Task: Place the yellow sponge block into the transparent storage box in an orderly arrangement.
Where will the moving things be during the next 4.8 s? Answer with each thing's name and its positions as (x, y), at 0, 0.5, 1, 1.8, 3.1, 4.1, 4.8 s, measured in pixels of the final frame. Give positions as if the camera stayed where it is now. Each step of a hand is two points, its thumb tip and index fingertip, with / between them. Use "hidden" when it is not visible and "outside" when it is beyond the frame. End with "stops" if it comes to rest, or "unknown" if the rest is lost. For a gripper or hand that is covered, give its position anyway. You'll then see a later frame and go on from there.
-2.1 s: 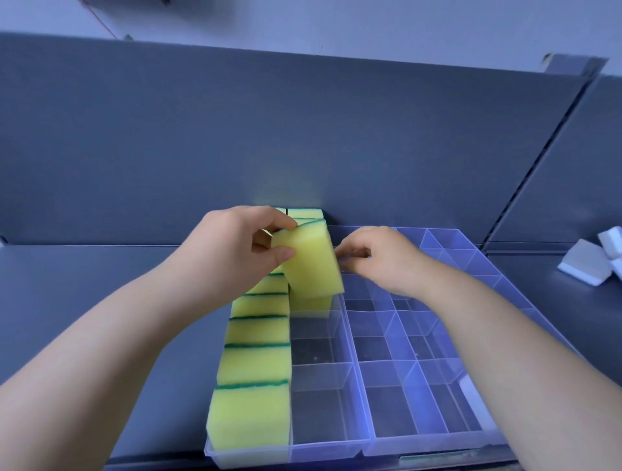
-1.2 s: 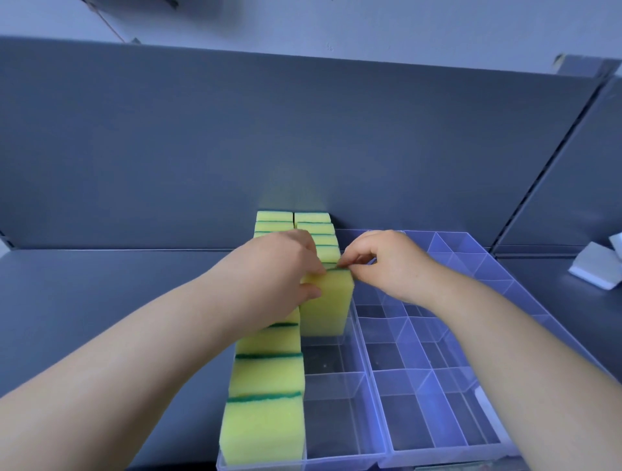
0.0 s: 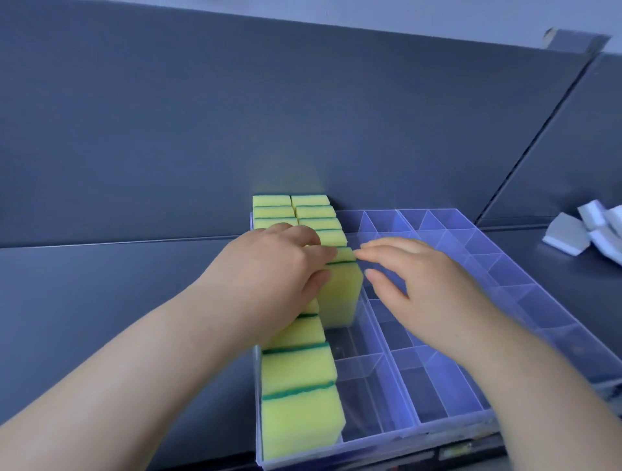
left hand: (327, 268)/(328, 259) outside/(564, 324) outside outside outside outside outside
right hand: (370, 267)/(349, 249) outside/(605, 342) outside outside outside outside outside

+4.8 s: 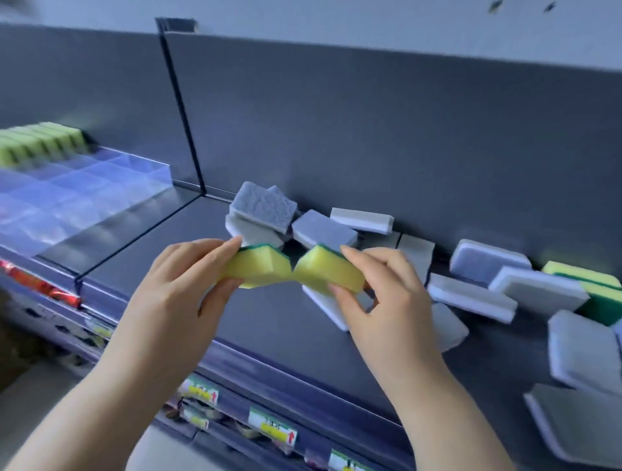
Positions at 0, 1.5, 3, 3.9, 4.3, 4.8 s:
yellow sponge with green pad: (258, 266) outside outside outside outside outside
yellow sponge with green pad: (328, 270) outside outside outside outside outside
left hand: (235, 275)/(234, 240) outside outside outside outside outside
right hand: (338, 283)/(347, 244) outside outside outside outside outside

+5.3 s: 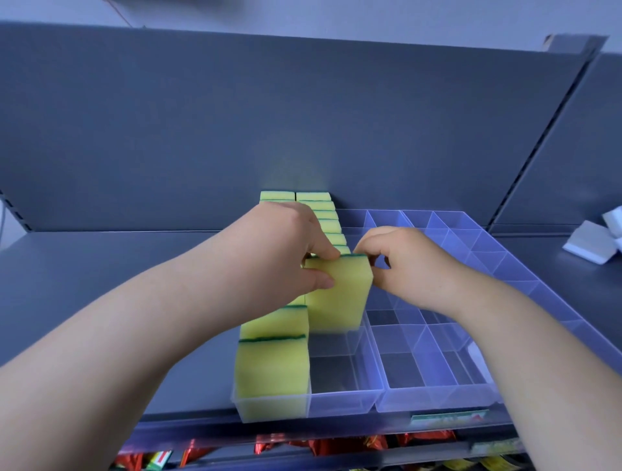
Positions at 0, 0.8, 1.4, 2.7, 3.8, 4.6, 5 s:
yellow sponge with green pad: (337, 292) (334, 315) (339, 312) stops
left hand: (337, 275)/(347, 247) (300, 276)/(344, 273) (329, 264)/(338, 270) outside outside outside outside
right hand: (354, 269)/(353, 277) (393, 268)/(341, 270) (377, 276)/(349, 268) outside outside outside outside

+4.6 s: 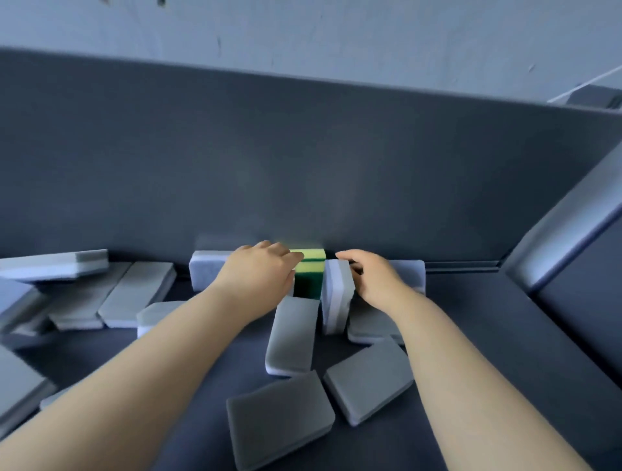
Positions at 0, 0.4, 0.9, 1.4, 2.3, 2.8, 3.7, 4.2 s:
yellow sponge with green pad: (309, 254) (336, 248) (354, 261) (327, 223) (245, 329) outside hidden hidden
yellow sponge with green pad: (309, 277) (357, 264) (402, 265) (374, 234) (307, 330) (67, 451) hidden hidden
left hand: (290, 264)/(298, 256) (302, 258)/(327, 246) (321, 261)/(336, 250) (318, 249)/(296, 228) (246, 324)/(239, 279) outside unknown
right hand: (346, 270)/(333, 257) (381, 276)/(365, 254) (423, 276)/(430, 251) (393, 250)/(392, 215) (279, 353)/(299, 291) outside/(95, 417) unknown

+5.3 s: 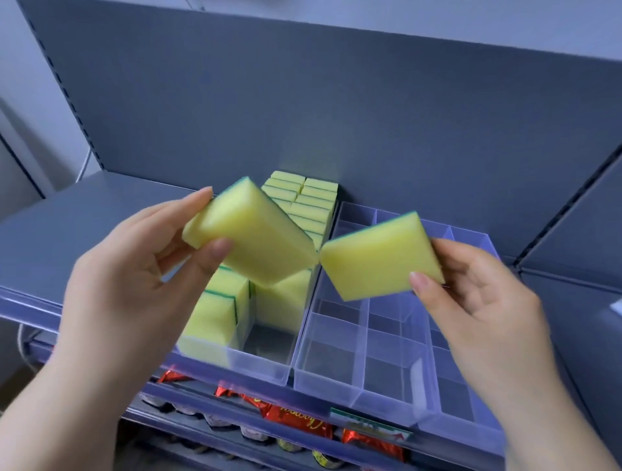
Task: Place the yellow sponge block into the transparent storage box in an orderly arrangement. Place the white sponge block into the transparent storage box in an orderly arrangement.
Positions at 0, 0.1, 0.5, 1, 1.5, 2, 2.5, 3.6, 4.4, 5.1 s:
yellow sponge with green pad: (253, 233) (242, 234) (191, 208) (175, 214) (189, 242) (251, 314) (251, 317) (255, 339) hidden hidden
yellow sponge with green pad: (382, 257) (383, 254) (311, 271) (272, 304) (266, 323) hidden hidden (265, 296) hidden hidden
left hand: (219, 244)/(208, 188) (204, 246)/(196, 190) (131, 212)/(141, 166) (118, 217)/(135, 176) (143, 243)/(162, 193) (237, 316)/(263, 285) (237, 311)/(262, 288) (249, 323)/(259, 316) (331, 327)/(347, 298) outside
right hand: (411, 278)/(422, 245) (412, 273)/(422, 240) (339, 285)/(354, 255) (287, 308)/(280, 281) (287, 310)/(280, 287) (319, 271)/(306, 270) (295, 301)/(291, 279) (274, 316)/(273, 297) (348, 334)/(355, 296) outside

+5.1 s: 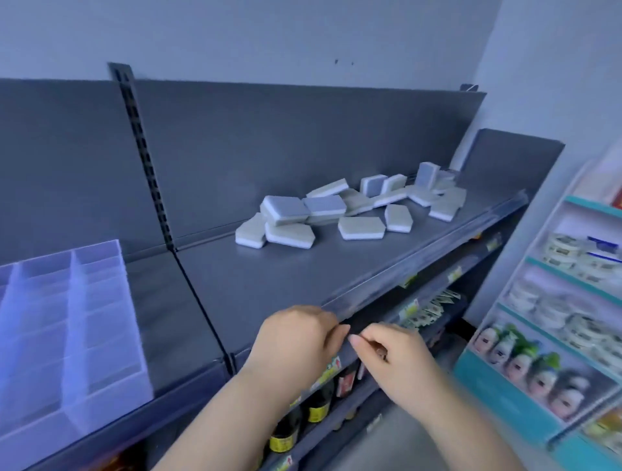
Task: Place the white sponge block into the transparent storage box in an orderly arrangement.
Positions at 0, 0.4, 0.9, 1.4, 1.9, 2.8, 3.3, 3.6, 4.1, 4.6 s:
white-grey sponge block: (444, 209) (444, 209) (444, 209) (444, 209) (436, 202) (447, 195) (457, 179) (461, 182) (466, 176) (472, 257)
white-grey sponge block: (455, 196) (455, 196) (455, 196) (455, 196) (454, 198) (455, 198) (460, 182) (462, 189) (461, 188) (451, 235)
left hand: (344, 325)/(326, 343) (420, 290)/(404, 307) (442, 212)/(429, 217) (456, 208)/(448, 196) (450, 219)/(433, 201) (454, 208)/(442, 187) (457, 180)/(445, 164) (460, 187)/(456, 174) (463, 188)/(466, 169) (465, 275)/(468, 244)
right hand: (350, 337)/(372, 360) (464, 307)/(491, 324) (470, 214)/(464, 204) (477, 195)/(471, 189) (463, 195)/(450, 186) (465, 196)/(449, 180) (468, 183)/(465, 168) (467, 191)/(463, 171) (473, 190)/(473, 175) (472, 241)/(468, 216)

